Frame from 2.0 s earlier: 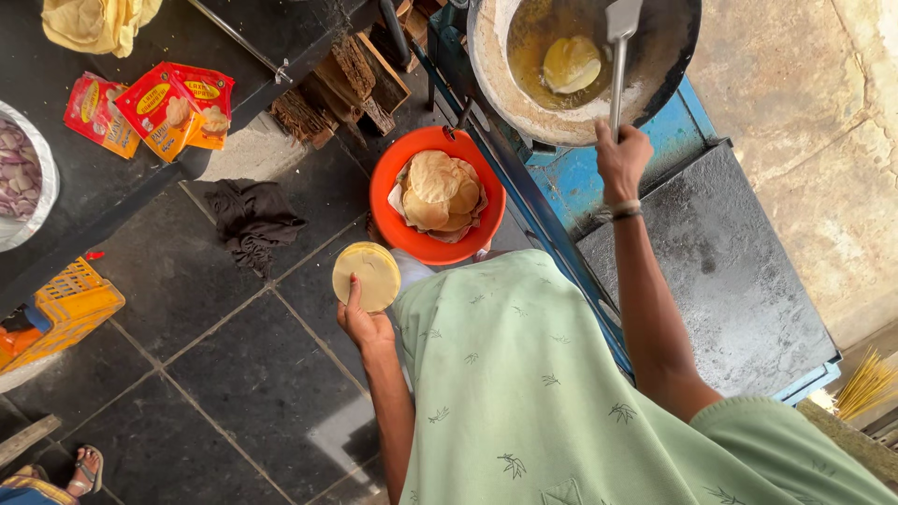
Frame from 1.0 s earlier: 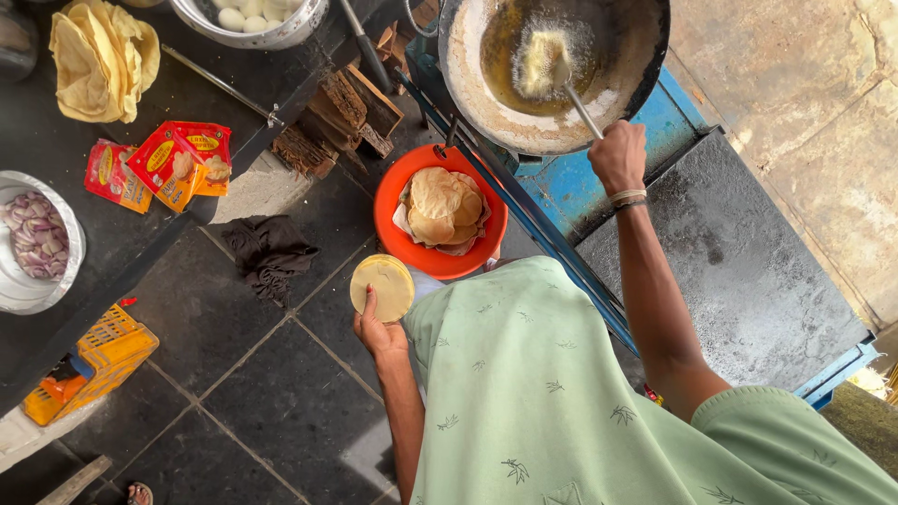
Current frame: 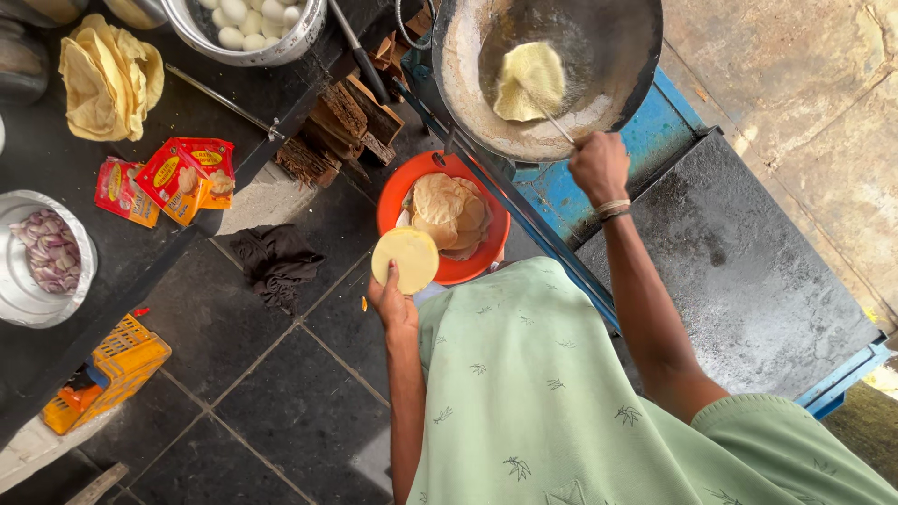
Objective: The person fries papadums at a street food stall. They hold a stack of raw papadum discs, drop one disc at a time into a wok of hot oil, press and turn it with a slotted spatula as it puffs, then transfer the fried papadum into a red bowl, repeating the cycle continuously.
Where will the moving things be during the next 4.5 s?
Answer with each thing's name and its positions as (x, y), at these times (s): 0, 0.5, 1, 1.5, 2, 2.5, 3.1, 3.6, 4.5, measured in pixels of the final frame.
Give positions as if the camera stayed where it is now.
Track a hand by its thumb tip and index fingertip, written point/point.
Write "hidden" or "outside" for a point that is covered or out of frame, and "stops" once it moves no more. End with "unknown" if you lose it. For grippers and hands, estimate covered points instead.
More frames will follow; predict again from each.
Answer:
metal spatula: (553, 122) (519, 142) (523, 156) (512, 179) (512, 168) (520, 154) (511, 165) stops
stack of raw papadum discs: (404, 261) (416, 244) (438, 180) (451, 145) (460, 130) (473, 115) (468, 123) (469, 124) (458, 127)
papadum: (530, 81) (492, 104) (485, 116) (472, 116) (478, 100) (493, 73) (474, 102) (489, 77) (478, 89)
left hand: (392, 263)/(387, 251) (413, 248)/(400, 235) (434, 176)/(416, 166) (451, 144)/(438, 134) (458, 134)/(445, 120) (471, 126)/(458, 107) (465, 129)/(454, 115) (465, 135)/(454, 120) (452, 129)/(438, 112)
right hand: (582, 151)/(575, 157) (560, 178)/(557, 168) (561, 191)/(560, 181) (540, 208)/(540, 208) (544, 215)/(542, 203) (550, 226)/(549, 204) (541, 221)/(538, 202) (549, 224)/(545, 203) (549, 226)/(542, 205)

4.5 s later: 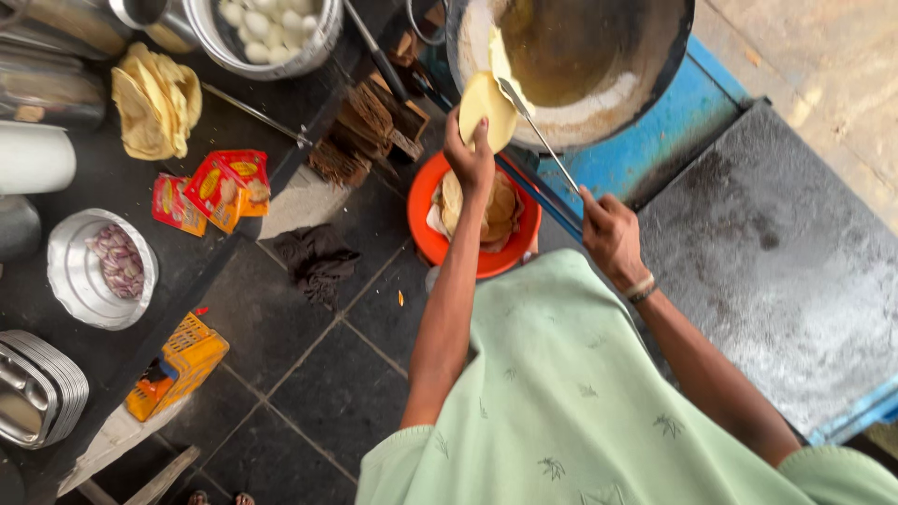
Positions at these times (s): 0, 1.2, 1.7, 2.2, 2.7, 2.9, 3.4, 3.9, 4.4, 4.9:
metal spatula: (544, 143) (548, 149) (554, 166) (553, 171) (556, 167) (560, 159) (568, 153) (564, 161) (567, 162) (565, 168)
stack of raw papadum discs: (487, 114) (482, 124) (486, 143) (486, 148) (488, 140) (490, 130) (499, 125) (496, 135) (498, 135) (494, 144)
papadum: (507, 72) (508, 77) (514, 101) (511, 106) (514, 100) (516, 85) (530, 86) (525, 94) (526, 98) (524, 108)
left hand: (481, 116)/(466, 100) (475, 127)/(466, 121) (481, 147)/(471, 137) (480, 150)/(470, 142) (483, 143)/(472, 134) (483, 142)/(469, 127) (493, 137)/(482, 126) (490, 141)/(480, 129) (492, 137)/(483, 124) (488, 147)/(481, 138)
right hand: (588, 211)/(580, 188) (593, 219)/(583, 189) (602, 228)/(590, 199) (601, 230)/(588, 200) (602, 229)/(591, 195) (605, 229)/(597, 196) (611, 223)/(603, 195) (606, 227)/(598, 198) (614, 227)/(604, 198) (612, 231)/(602, 200)

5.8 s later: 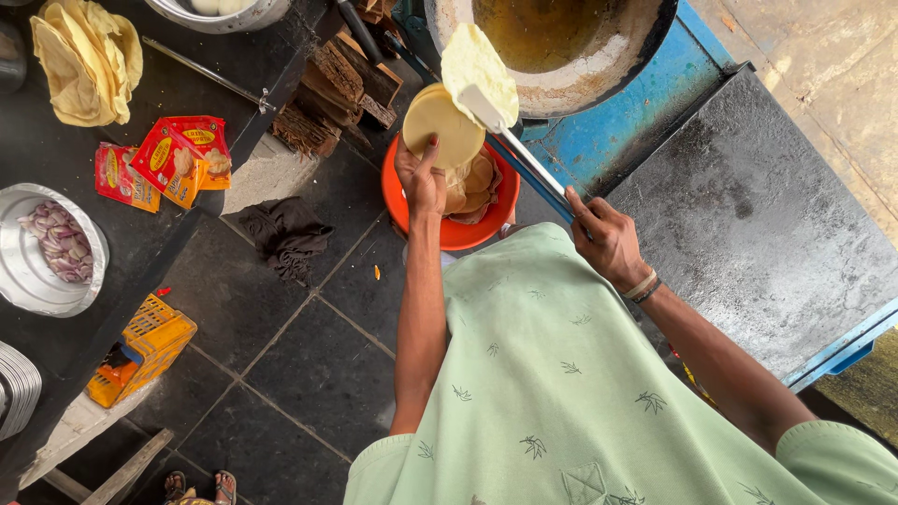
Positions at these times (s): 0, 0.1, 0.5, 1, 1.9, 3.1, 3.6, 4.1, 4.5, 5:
metal spatula: (525, 154) (522, 166) (491, 216) (473, 220) (409, 144) (411, 115) (620, 7) (580, 32) (557, 49) (553, 40)
stack of raw papadum discs: (442, 128) (438, 142) (406, 219) (378, 251) (360, 207) (342, 186) (306, 211) (315, 240) (322, 209) (326, 212)
papadum: (478, 77) (473, 91) (448, 186) (469, 167) stops
papadum: hidden hidden hidden hidden hidden (379, 179) (557, 74) (513, 3) outside outside
left hand: (436, 139)/(421, 117) (431, 155)/(416, 133) (402, 224)/(390, 205) (372, 241)/(363, 236) (350, 216)/(342, 202) (324, 198)/(326, 176) (289, 223)/(292, 204) (299, 253)/(304, 236) (306, 221)/(308, 205) (310, 222)/(313, 206)
right hand: (579, 221)/(567, 189) (580, 229)/(568, 197) (556, 249)/(532, 223) (514, 240)/(497, 224) (419, 213)/(446, 229) (398, 190)/(403, 185) (568, 72)/(577, 73) (592, 73)/(595, 81) (580, 85)/(586, 94) (589, 88)/(581, 94)

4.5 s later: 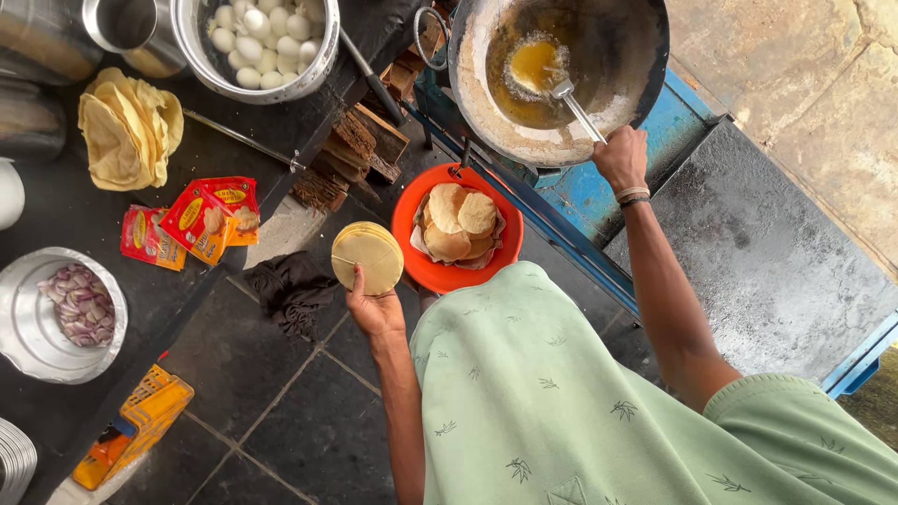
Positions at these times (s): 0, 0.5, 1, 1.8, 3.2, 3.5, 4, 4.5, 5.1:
metal spatula: (577, 109) (575, 102) (556, 115) (568, 148) (546, 173) stops
stack of raw papadum discs: (368, 258) (370, 260) (370, 269) (412, 245) (480, 145) (489, 144) (489, 147) (485, 145) (489, 129)
papadum: (536, 65) (544, 61) (539, 84) (527, 131) (499, 109) (506, 113) (514, 98) (510, 93) (505, 85)
left hand: (354, 270)/(353, 255) (358, 271)/(356, 255) (360, 278)/(358, 264) (405, 242)/(395, 234) (475, 144)/(462, 137) (482, 142)/(469, 134) (483, 149)/(471, 142) (479, 148)/(465, 138) (483, 136)/(479, 121)
right hand: (599, 139)/(604, 145) (609, 141)/(602, 146) (595, 151)/(584, 154) (613, 177)/(603, 179) (579, 220)/(577, 208) (582, 222)/(578, 198) (584, 238)/(584, 208) (581, 235)/(583, 207) (572, 230)/(574, 213)

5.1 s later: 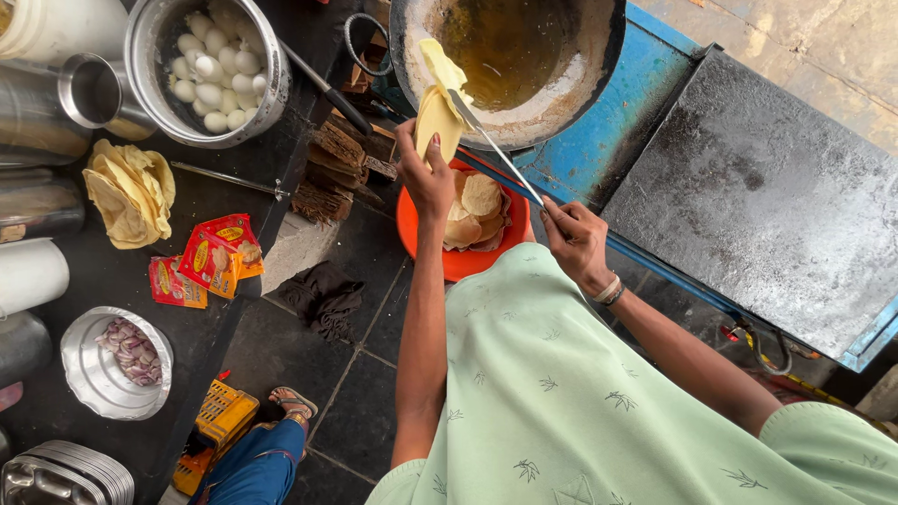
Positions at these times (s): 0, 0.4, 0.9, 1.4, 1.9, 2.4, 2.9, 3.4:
metal spatula: (505, 159) (515, 164) (528, 151) (529, 150) (523, 161) (522, 166) (504, 207) (501, 245)
stack of raw papadum discs: (438, 129) (459, 100) (476, 107) (474, 119) (467, 142) (460, 150) (427, 212) (414, 307)
papadum: (446, 79) (459, 71) (478, 74) (481, 67) (470, 101) (470, 102) (456, 144) (483, 210)
left hand: (434, 137)/(425, 123) (453, 138)/(448, 109) (470, 125)/(463, 100) (469, 136)/(456, 120) (460, 145)/(450, 135) (453, 153)/(440, 143) (421, 218)/(409, 210) (403, 297)/(383, 303)
right hand: (545, 216)/(544, 197) (548, 216)/(546, 202) (566, 204)/(563, 190) (568, 213)/(563, 193) (576, 220)/(566, 196) (578, 221)/(567, 199) (569, 247)/(552, 230) (529, 257)/(516, 246)

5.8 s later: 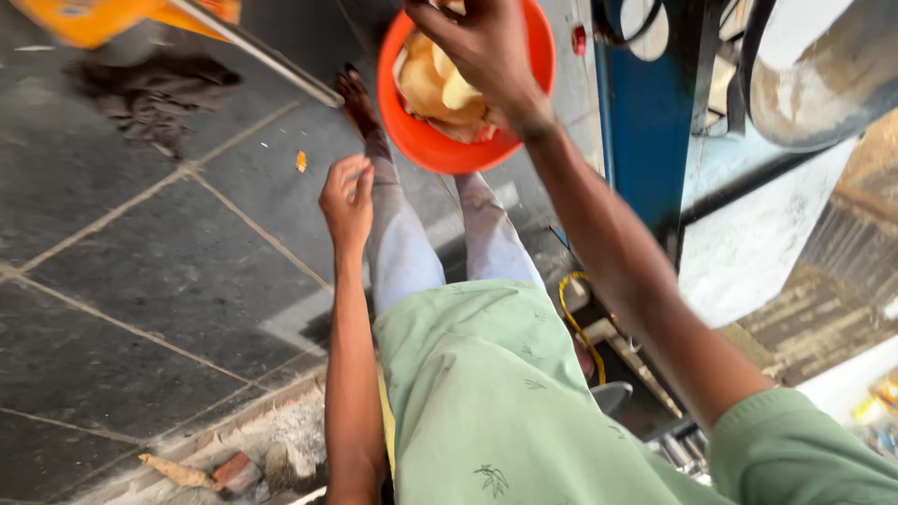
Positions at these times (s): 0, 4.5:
right hand: (411, 15)/(416, 3) (634, 173)/(652, 149)

